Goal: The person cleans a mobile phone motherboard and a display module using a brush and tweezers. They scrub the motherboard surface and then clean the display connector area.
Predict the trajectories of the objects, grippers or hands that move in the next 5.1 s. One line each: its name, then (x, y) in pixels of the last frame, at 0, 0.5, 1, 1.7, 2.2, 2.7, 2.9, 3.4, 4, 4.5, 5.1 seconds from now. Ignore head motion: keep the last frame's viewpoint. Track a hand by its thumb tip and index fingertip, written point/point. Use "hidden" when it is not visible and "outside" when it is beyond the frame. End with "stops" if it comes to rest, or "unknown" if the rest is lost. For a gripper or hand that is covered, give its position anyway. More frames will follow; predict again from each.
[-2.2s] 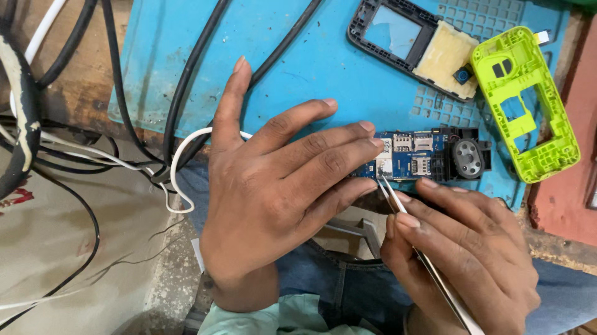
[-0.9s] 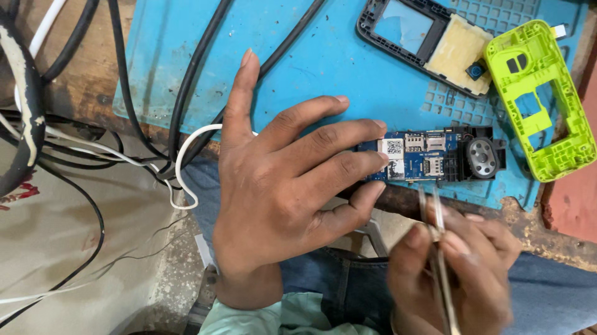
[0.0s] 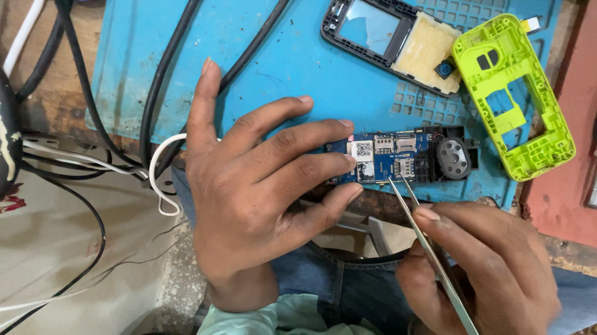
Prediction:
phone motherboard with display: (396, 156) (398, 157) (395, 156) (389, 156) (395, 156) (411, 156) (396, 176) (387, 162) (467, 206) (465, 184) (453, 184)
metal tweezers: (434, 256) (447, 249) (450, 255) (412, 245) (418, 248) (508, 255) (559, 265) (524, 289) (518, 297) (556, 286) (546, 283)
white charging cable: (160, 195) (160, 195) (160, 195) (160, 195) (160, 195) (153, 196) (142, 200) (132, 215) (158, 227) (152, 230) (154, 214)
left hand: (362, 183)/(344, 169) (360, 183)/(351, 160) (360, 187)/(343, 132) (344, 181)/(341, 135) (343, 180)/(341, 129) (354, 176)/(336, 139) (349, 168)/(334, 135) (311, 159)/(273, 128) (355, 230)/(330, 189) (362, 245)/(336, 219) (361, 240)/(340, 222)
right hand: (415, 238)/(431, 211) (423, 228)/(441, 211) (408, 219)/(433, 215) (365, 210)/(378, 198) (370, 206)/(381, 201) (507, 257)/(507, 220) (583, 273)/(565, 235) (487, 283)/(525, 255) (455, 224)/(518, 252) (470, 219)/(537, 260) (466, 216)/(527, 256)

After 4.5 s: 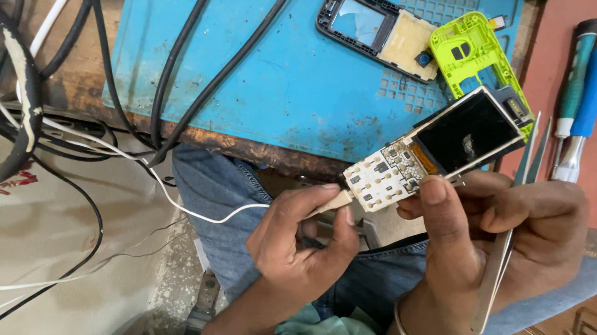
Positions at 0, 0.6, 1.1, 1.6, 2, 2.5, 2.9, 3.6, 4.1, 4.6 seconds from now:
phone motherboard with display: (431, 151) (422, 153) (420, 153) (426, 155) (410, 180) (341, 147) (352, 151) (349, 184) (339, 183) (335, 196)
metal tweezers: (506, 228) (498, 226) (497, 224) (501, 224) (498, 232) (488, 220) (492, 228) (510, 237) (498, 238) (492, 233)
white charging cable: (173, 202) (176, 186) (178, 184) (180, 190) (164, 164) stops
left hand: (351, 212)/(329, 184) (352, 210)/(332, 188) (353, 210)/(339, 191) (325, 250)/(316, 203) (328, 216)/(336, 180) (340, 203)/(331, 170) (353, 207)/(342, 174) (355, 226)/(367, 182) (347, 217)/(353, 179) (356, 227)/(355, 187)
right hand: (437, 181)/(491, 211) (434, 178)/(484, 207) (436, 174)/(486, 201) (435, 176)/(486, 209) (424, 203)/(485, 217) (405, 201)/(469, 209) (413, 202)/(472, 218) (439, 216)/(490, 231) (424, 204)/(480, 224) (418, 209)/(472, 231)

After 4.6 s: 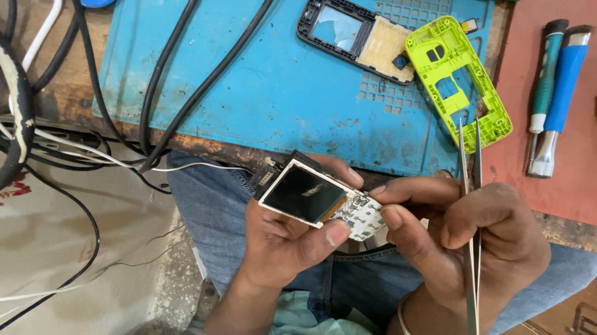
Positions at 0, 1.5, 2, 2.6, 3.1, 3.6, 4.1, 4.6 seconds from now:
phone motherboard with display: (319, 197) (300, 152) (319, 160) (366, 202) (323, 168) (352, 205) (366, 173) (349, 147)
metal tweezers: (472, 228) (439, 209) (439, 211) (453, 211) (449, 210) (476, 216) (500, 219) (511, 239)
amber and silver shielding tape: hidden hidden hidden hidden (310, 163) (363, 183) (390, 163) (371, 138)
left hand: (339, 228)/(339, 188) (233, 170)/(286, 100) (276, 186)/(300, 101) (351, 249)/(349, 134) (297, 200)/(301, 112) (312, 180)/(352, 137) (348, 238)/(320, 131) (342, 185)/(323, 102)
right hand: (401, 207)/(453, 227) (332, 235)/(415, 201) (345, 212)/(421, 197) (357, 225)/(432, 202) (344, 242)/(431, 199) (412, 197)/(464, 203) (431, 170)/(495, 196) (438, 192)/(484, 202)

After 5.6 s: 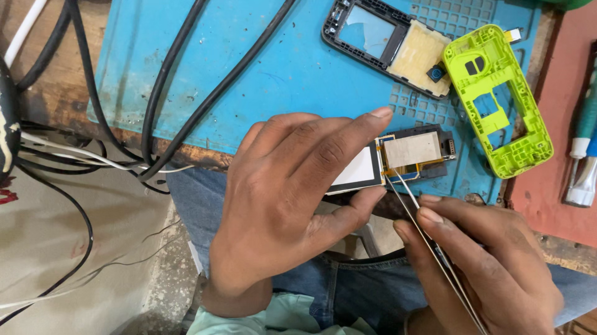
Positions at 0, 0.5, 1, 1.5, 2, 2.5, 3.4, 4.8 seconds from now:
phone motherboard with display: (384, 160) (385, 163) (387, 163) (388, 166) (391, 169) (384, 176) (386, 168) (388, 161)
metal tweezers: (435, 249) (466, 252) (523, 251) (493, 219) (500, 231) (521, 256) (457, 241) (456, 244)
amber and silver shielding tape: (411, 151) (422, 152) (421, 154) (425, 155) (439, 164) (468, 176) (458, 158) (458, 158)
left hand: (379, 189)/(383, 111) (375, 189)/(392, 146) (369, 191)/(401, 154) (378, 186)/(399, 139) (376, 193)/(397, 149) (375, 195)/(395, 153) (378, 195)/(386, 144) (381, 195)/(392, 127)
right hand: (400, 232)/(424, 209) (431, 224)/(447, 220) (461, 214)/(499, 208) (424, 178)/(460, 199) (451, 187)/(485, 210) (477, 197)/(502, 210) (451, 234)/(478, 208) (418, 217)/(442, 207)

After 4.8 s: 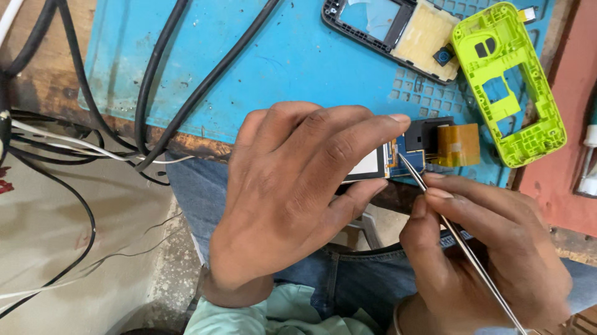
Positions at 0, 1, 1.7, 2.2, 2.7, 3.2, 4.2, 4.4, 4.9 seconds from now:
phone motherboard with display: (390, 154) (401, 164) (403, 166) (402, 162) (395, 161) (393, 167) (392, 165) (394, 165) (387, 167)
metal tweezers: (462, 242) hidden outside outside outside outside outside outside hidden
blue-handled brush: (590, 177) (590, 177) outside outside outside hidden hidden hidden hidden
left hand: (382, 189)/(395, 116) (391, 197)/(405, 131) (393, 197)/(411, 136) (393, 196)/(408, 138) (384, 195)/(400, 142) (384, 195)/(402, 149) (386, 198)/(400, 140) (387, 199)/(400, 134) (383, 201)/(394, 136)
right hand: (420, 212)/(447, 201) outside outside outside/(588, 206) outside/(585, 234) outside/(533, 257) (546, 257)/(530, 239) (510, 226)/(512, 217) (445, 178)/(463, 179)

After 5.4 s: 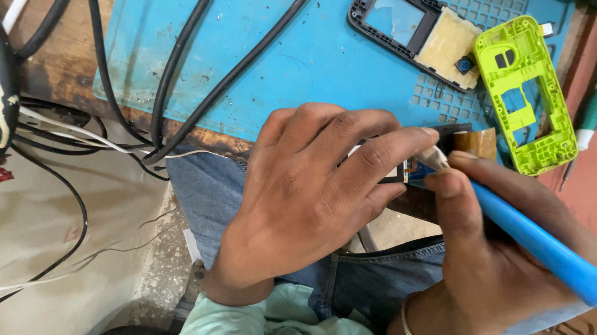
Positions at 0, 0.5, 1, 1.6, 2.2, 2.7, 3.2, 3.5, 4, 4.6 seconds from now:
blue-handled brush: (518, 228) (514, 229) (515, 229) (510, 231) (509, 231) (518, 232) (506, 235) (504, 236) (545, 261) (579, 166)
right hand: (456, 188)/(469, 177) (458, 187)/(473, 178) (457, 192)/(471, 183) (458, 189)/(471, 179) (455, 187)/(465, 177) (491, 205)/(496, 188) (464, 202)/(474, 189) (458, 205)/(463, 189) (539, 234)/(509, 221) (568, 245)/(527, 220)

